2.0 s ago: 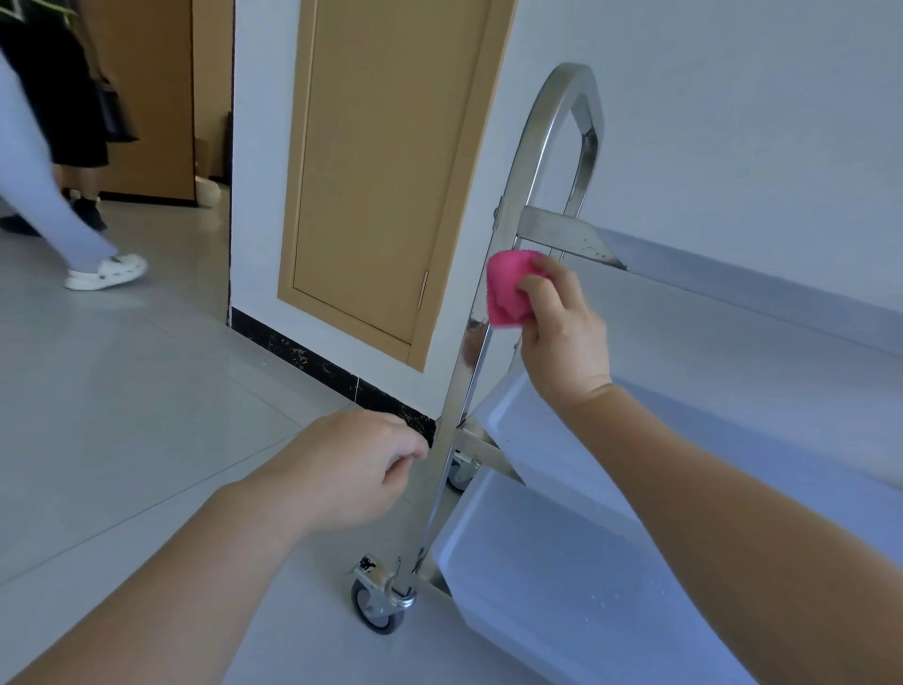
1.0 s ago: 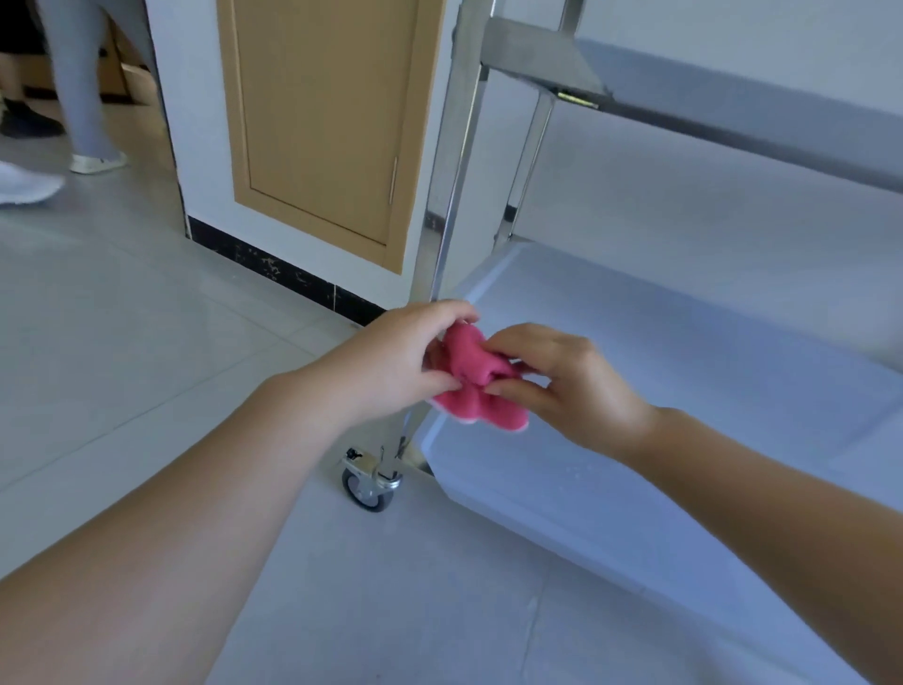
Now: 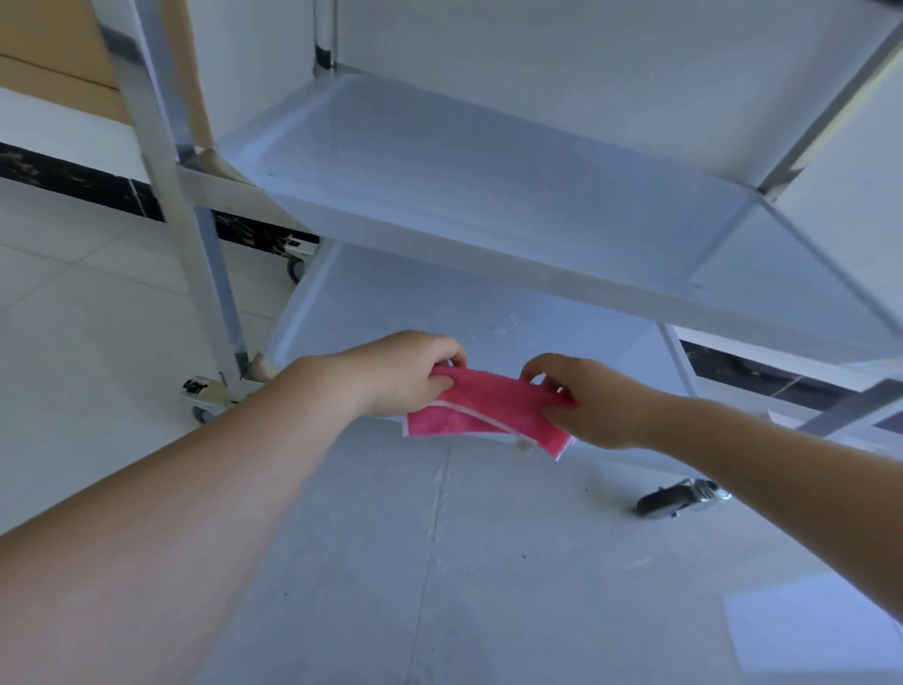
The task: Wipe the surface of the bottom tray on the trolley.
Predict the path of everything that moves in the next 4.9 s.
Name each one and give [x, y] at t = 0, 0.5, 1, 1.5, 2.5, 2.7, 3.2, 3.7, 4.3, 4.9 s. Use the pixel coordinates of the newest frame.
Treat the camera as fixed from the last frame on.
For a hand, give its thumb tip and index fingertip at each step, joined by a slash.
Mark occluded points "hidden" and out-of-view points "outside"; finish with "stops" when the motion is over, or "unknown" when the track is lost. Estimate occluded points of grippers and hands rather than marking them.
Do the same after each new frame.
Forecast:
pink cleaning cloth: [490, 407] [580, 436] [627, 424] [636, 428] [635, 425] [656, 423] [659, 396] [652, 350] [620, 381] [602, 408]
left hand: [453, 378]/[468, 371] [551, 430]/[560, 414] [609, 387]/[590, 379] [609, 403]/[603, 394] [549, 405]/[540, 380] [540, 409]/[530, 389] [522, 400]/[504, 369] [519, 401]/[517, 374] [516, 399]/[513, 373] [525, 395]/[516, 368]
right hand: [549, 402]/[518, 386] [628, 462]/[599, 419] [661, 400]/[666, 412] [687, 406]/[672, 411] [619, 436]/[594, 405] [637, 432]/[614, 401] [640, 392]/[628, 363] [636, 343]/[635, 324] [596, 376]/[586, 349] [587, 409]/[567, 380]

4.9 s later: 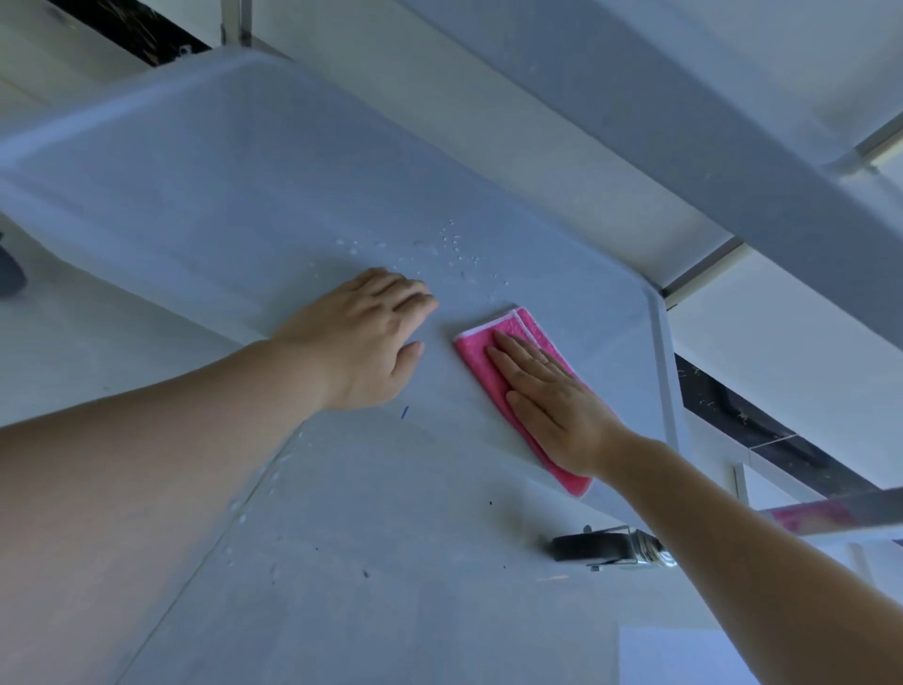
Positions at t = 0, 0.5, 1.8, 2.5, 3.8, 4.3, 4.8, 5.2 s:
pink cleaning cloth: [533, 394] [632, 318] [489, 380] [536, 367] [459, 267] [402, 338] [397, 325] [426, 246]
left hand: [416, 340]/[423, 300] [415, 330]/[418, 292] [317, 253]/[315, 239] [297, 268]/[297, 240] [291, 255]/[294, 227] [287, 246]/[294, 224] [213, 196]/[220, 172] [199, 184]/[206, 154]
right hand: [511, 390]/[497, 340] [614, 302]/[614, 289] [456, 378]/[441, 325] [516, 361]/[508, 315] [438, 257]/[429, 221] [368, 336]/[355, 283] [366, 323]/[350, 270] [408, 234]/[398, 200]

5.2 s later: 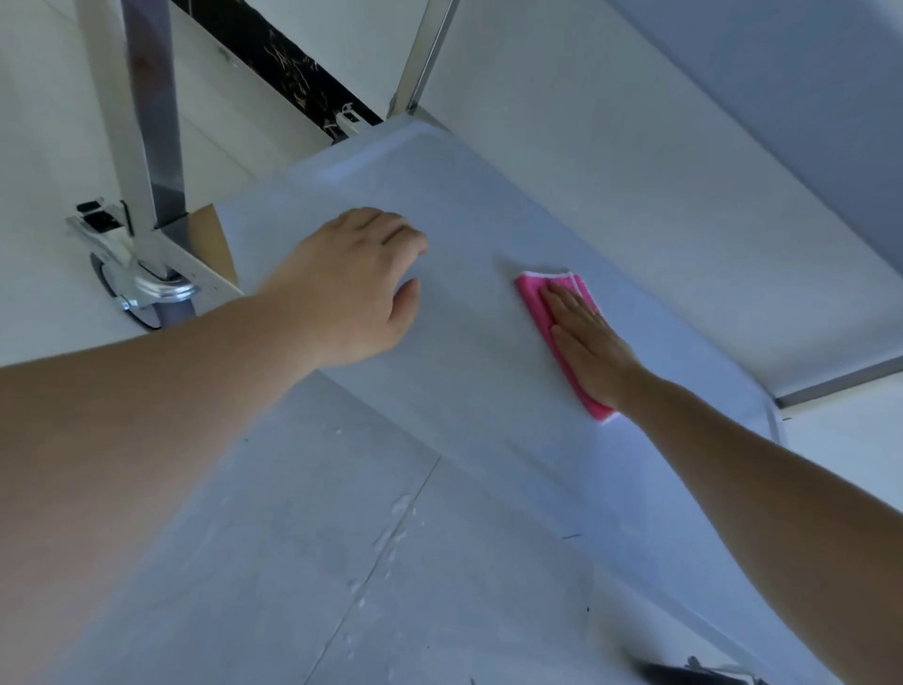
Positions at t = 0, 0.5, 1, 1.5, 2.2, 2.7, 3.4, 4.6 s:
pink cleaning cloth: [571, 339] [598, 284] [537, 303] [484, 390] [445, 347] [501, 242] [457, 220] [467, 184]
left hand: [409, 277]/[412, 244] [398, 269]/[404, 242] [393, 261]/[403, 238] [388, 257]/[396, 236] [296, 276]/[310, 244] [295, 290]/[305, 272] [293, 286]/[299, 280] [265, 280]/[295, 267]
right hand: [556, 325]/[548, 288] [581, 271]/[584, 249] [514, 286]/[512, 252] [446, 384]/[433, 321] [407, 346]/[384, 288] [481, 225]/[476, 195] [429, 200]/[426, 169] [440, 177]/[440, 142]

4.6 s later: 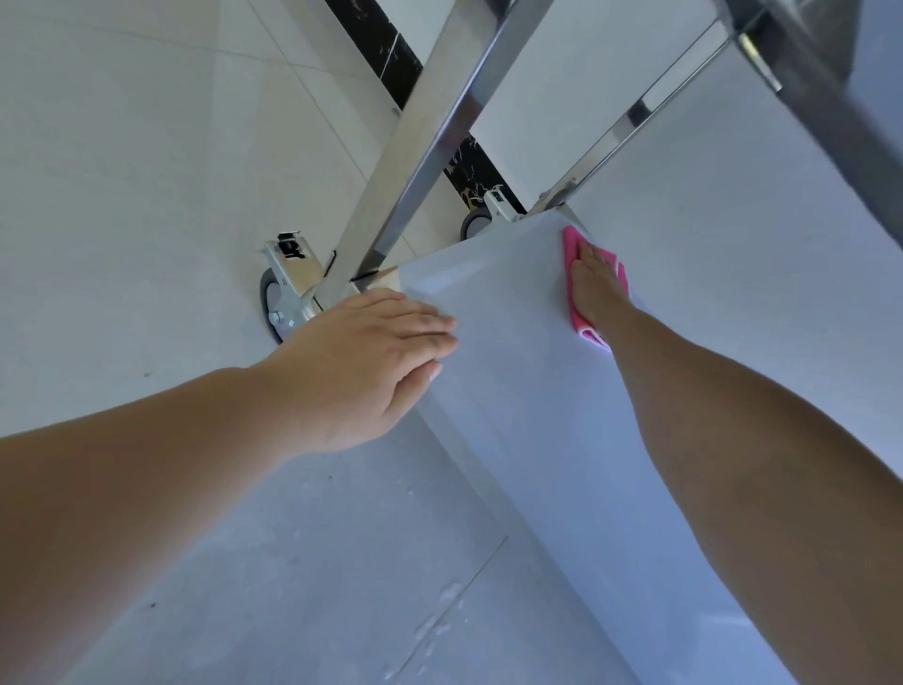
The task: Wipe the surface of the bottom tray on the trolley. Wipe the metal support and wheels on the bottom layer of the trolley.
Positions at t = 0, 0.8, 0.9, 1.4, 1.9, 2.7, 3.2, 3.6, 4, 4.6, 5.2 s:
pink cleaning cloth: [595, 287] [553, 254] [535, 265] [493, 326] [461, 393] [429, 466] [304, 373] [349, 312] [432, 410] [570, 602] outside
left hand: [436, 357]/[448, 341] [441, 357]/[457, 336] [441, 355]/[464, 326] [293, 393]/[354, 359] [155, 368]/[254, 344] [396, 427]/[362, 397] [157, 426]/[216, 373] [129, 476]/[193, 454] [244, 527]/[312, 496] [392, 660]/[443, 627] outside
right hand: [573, 274]/[580, 242] [531, 226]/[526, 196] [513, 235]/[507, 205] [450, 310]/[453, 252] [398, 394]/[391, 315] [462, 417]/[422, 376] [338, 389]/[300, 356] [351, 387]/[332, 336] [430, 486]/[407, 426] outside/[558, 633] outside

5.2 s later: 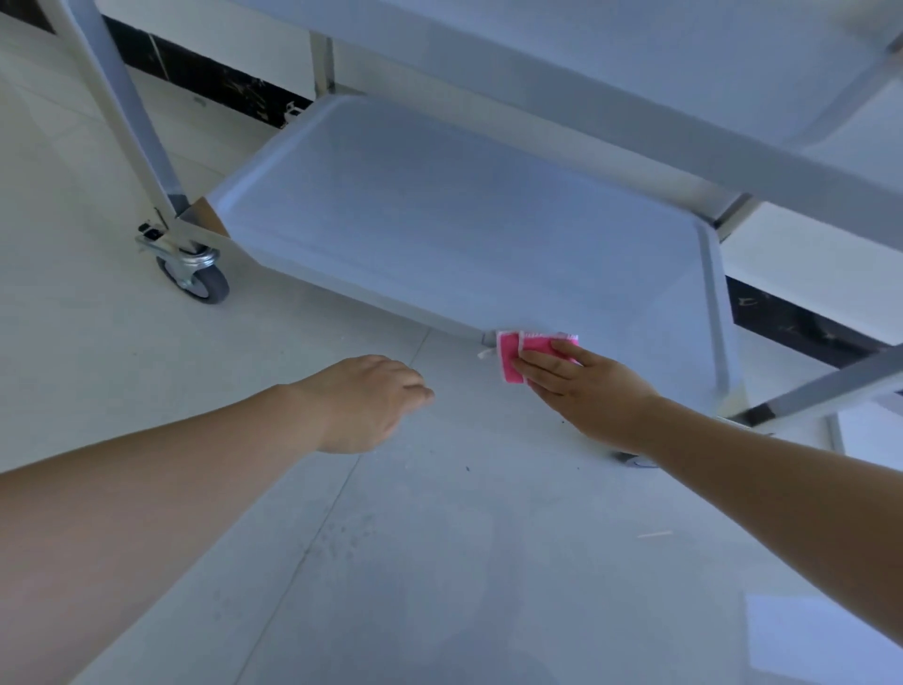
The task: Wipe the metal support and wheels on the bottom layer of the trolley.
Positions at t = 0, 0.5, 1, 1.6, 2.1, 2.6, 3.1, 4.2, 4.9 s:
pink cleaning cloth: [535, 357] [642, 396] [765, 435] outside outside outside [870, 371] [161, 202] [116, 125]
left hand: [405, 403]/[439, 384] [482, 415]/[519, 401] [566, 430]/[605, 424] [635, 416]/[673, 421] unknown
right hand: [567, 392]/[539, 374] [675, 437]/[639, 404] [793, 482]/[761, 448] outside unknown

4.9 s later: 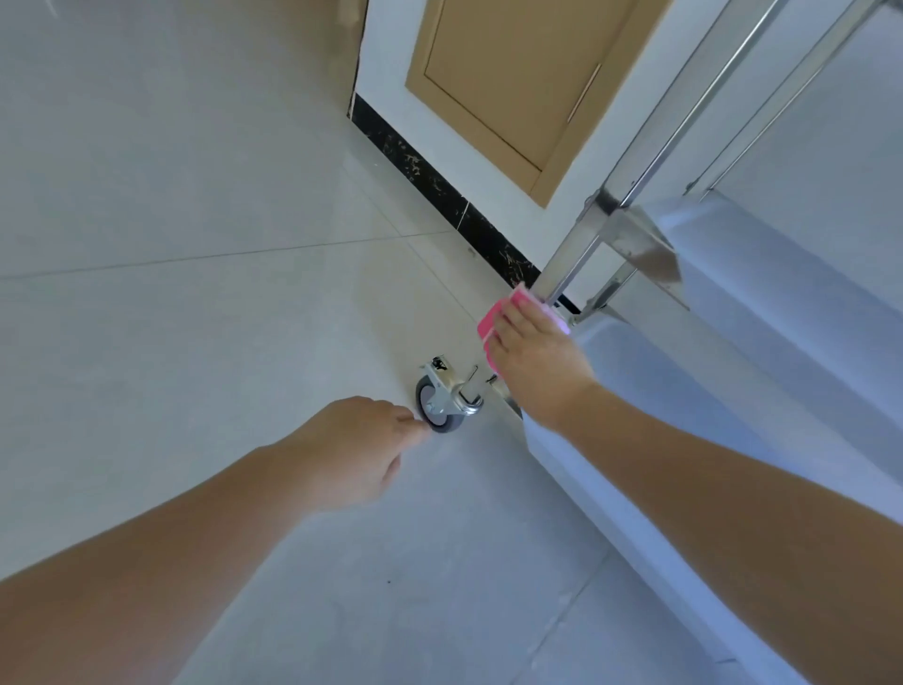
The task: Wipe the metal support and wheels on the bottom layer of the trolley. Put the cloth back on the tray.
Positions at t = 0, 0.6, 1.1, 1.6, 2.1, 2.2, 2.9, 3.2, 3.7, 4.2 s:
pink cleaning cloth: [514, 322] [548, 350] [569, 268] [484, 371] [503, 400] [528, 395] hidden hidden hidden hidden
left hand: [403, 435]/[434, 420] [419, 443]/[448, 433] [410, 442]/[433, 436] [372, 450]/[402, 437] [516, 446]/[514, 386] [548, 425]/[534, 374] unknown
right hand: [509, 362]/[495, 318] [589, 388]/[568, 333] [554, 299]/[573, 247] [473, 370]/[470, 371] [491, 388]/[486, 387] [525, 424]/[500, 392] unknown

